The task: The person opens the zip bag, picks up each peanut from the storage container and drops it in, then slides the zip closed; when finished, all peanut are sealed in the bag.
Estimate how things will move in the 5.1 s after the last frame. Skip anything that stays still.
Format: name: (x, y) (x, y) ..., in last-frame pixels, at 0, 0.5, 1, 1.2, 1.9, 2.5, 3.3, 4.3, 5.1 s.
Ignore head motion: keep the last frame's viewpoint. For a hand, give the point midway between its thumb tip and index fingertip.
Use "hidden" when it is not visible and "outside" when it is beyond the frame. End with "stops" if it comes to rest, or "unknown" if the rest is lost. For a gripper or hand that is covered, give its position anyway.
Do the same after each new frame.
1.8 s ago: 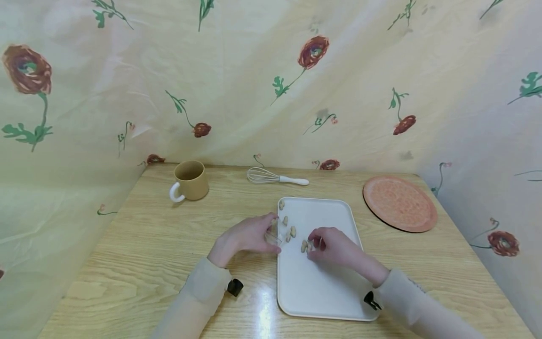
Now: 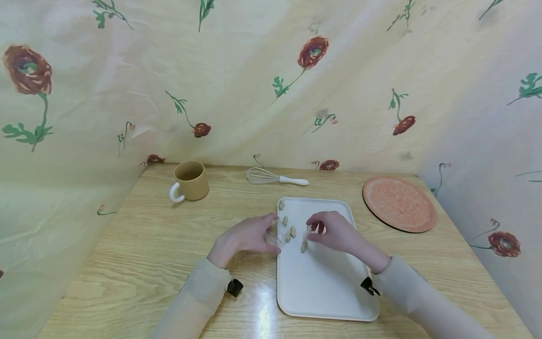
peanut in shell: (308, 231) (291, 225) hidden hidden hidden hidden hidden hidden hidden
peanut in shell: (304, 246) (304, 246) (304, 246) (304, 246) (304, 246) (304, 246) (303, 246) (300, 235) (284, 231)
right hand: (317, 232) (299, 227) (292, 232) (292, 232) (294, 233) (309, 236) (310, 248) (307, 238) (292, 232)

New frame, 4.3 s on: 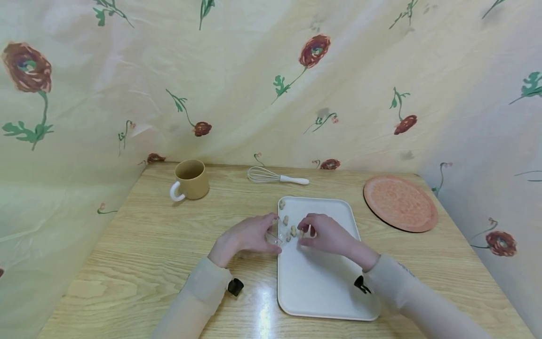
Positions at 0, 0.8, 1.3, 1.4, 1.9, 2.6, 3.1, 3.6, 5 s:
peanut in shell: (301, 234) (285, 230) hidden hidden hidden hidden hidden hidden hidden
right hand: (308, 237) (293, 231) (292, 234) (292, 234) (292, 235) (301, 226) (303, 229) (301, 232) (304, 229)

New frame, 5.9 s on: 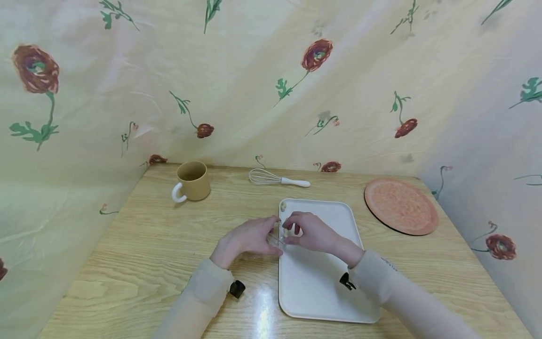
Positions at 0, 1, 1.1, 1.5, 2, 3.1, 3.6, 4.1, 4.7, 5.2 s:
peanut in shell: (290, 239) (290, 239) (290, 239) (290, 239) (290, 239) (290, 237) (297, 235) (299, 231) (289, 230) (283, 232)
right hand: (293, 236) (293, 237) (294, 237) (295, 235) (300, 233) (297, 239) (305, 237) (307, 233) (297, 232) (292, 235)

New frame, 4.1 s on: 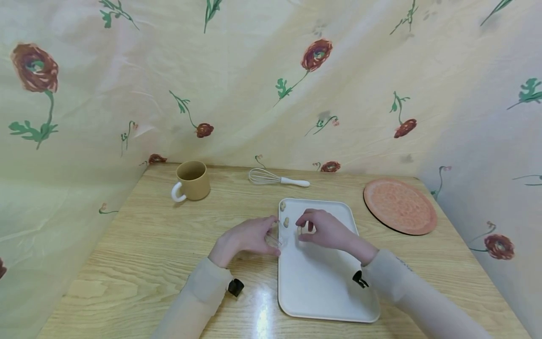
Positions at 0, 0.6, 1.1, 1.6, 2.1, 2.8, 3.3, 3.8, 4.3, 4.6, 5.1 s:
peanut in shell: (299, 231) (289, 230) (283, 232) hidden hidden hidden hidden hidden hidden hidden hidden
right hand: (306, 233) (297, 232) (292, 234) unknown

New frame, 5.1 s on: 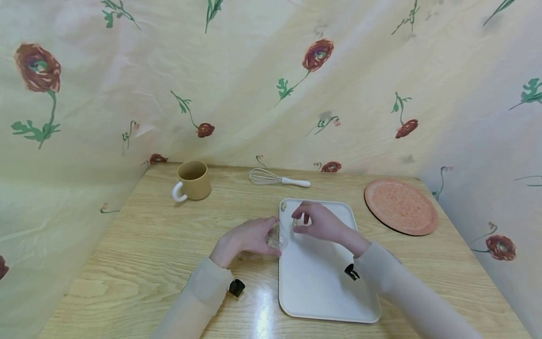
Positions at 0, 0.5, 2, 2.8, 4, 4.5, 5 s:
right hand: (302, 224) (295, 233) (292, 235) (299, 206) (291, 208) (296, 208) (301, 211)

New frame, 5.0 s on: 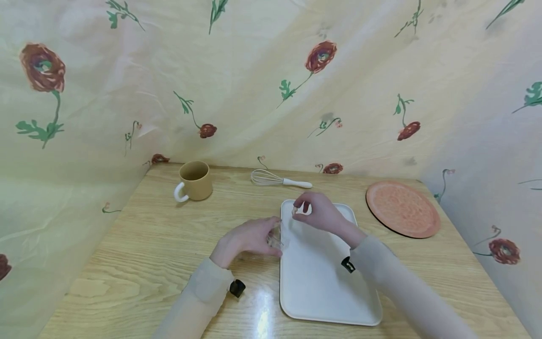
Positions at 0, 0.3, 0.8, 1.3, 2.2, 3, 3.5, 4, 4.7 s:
clear zip bag: (275, 238) (275, 238) (275, 239) (275, 238) (274, 232) (272, 230) (272, 227) (273, 231) (273, 226)
peanut in shell: (294, 211) (291, 223) (288, 234) hidden hidden hidden hidden hidden hidden
left hand: (290, 235) (291, 236) (291, 236) (291, 236) (293, 222) (292, 217) (292, 217) (289, 215) (287, 211)
right hand: (303, 213) (299, 226) (295, 237) (295, 238) (294, 228) (292, 229) (294, 226) (297, 219) (297, 206)

